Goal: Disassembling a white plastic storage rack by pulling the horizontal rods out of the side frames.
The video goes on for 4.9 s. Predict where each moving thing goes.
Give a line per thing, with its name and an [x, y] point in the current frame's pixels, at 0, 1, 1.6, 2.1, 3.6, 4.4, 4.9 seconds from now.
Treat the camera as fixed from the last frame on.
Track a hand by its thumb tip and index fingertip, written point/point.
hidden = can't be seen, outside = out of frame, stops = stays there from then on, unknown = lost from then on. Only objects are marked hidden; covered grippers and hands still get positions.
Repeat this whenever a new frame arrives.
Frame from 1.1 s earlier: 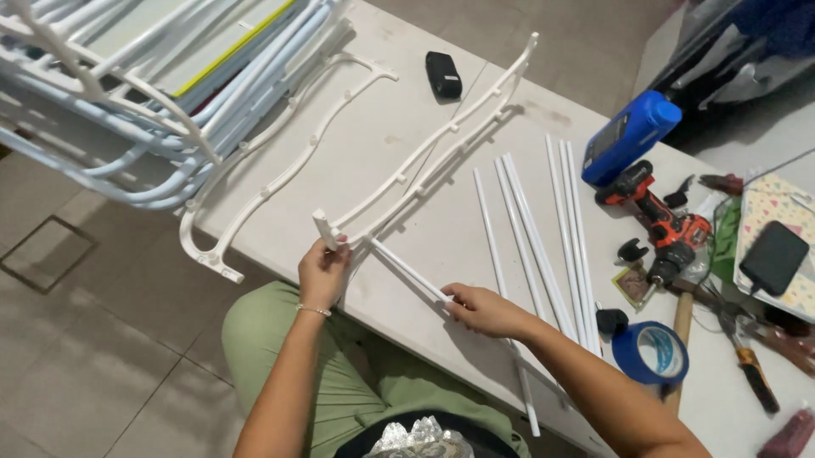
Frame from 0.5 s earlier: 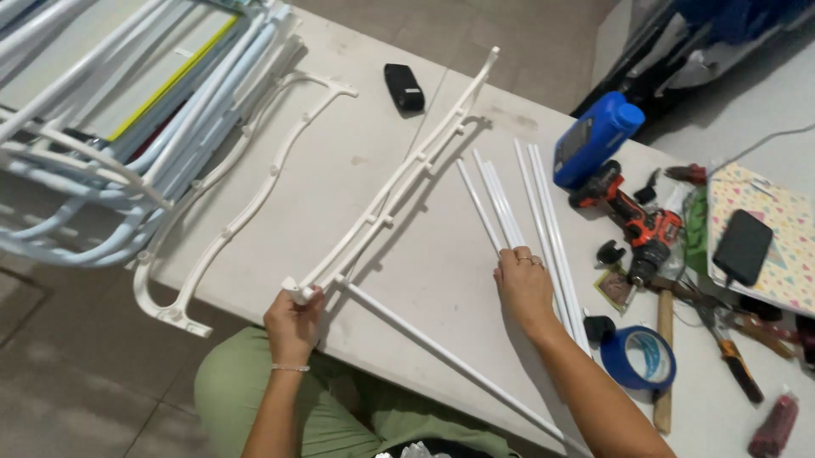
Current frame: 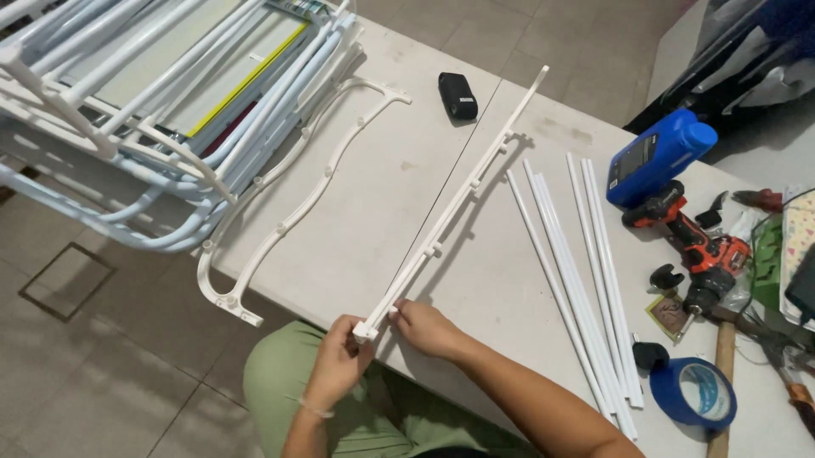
white wavy plastic side frame: [448, 219] [413, 228] [400, 229] [305, 198] [289, 182] stops
white plastic rod: [490, 375] [560, 295] [561, 253] [571, 263] stops
left hand: [372, 341]/[369, 332] [293, 352]/[338, 370] [289, 333]/[296, 315] [223, 340]/[213, 317] [210, 295]/[205, 295] [191, 294]/[218, 297] [201, 301]/[231, 300]
right hand: [389, 310]/[391, 322] [518, 240]/[507, 212] [530, 203]/[523, 179] [449, 209]/[447, 194] [316, 181]/[310, 197] [321, 175]/[312, 189] [323, 173]/[316, 194]

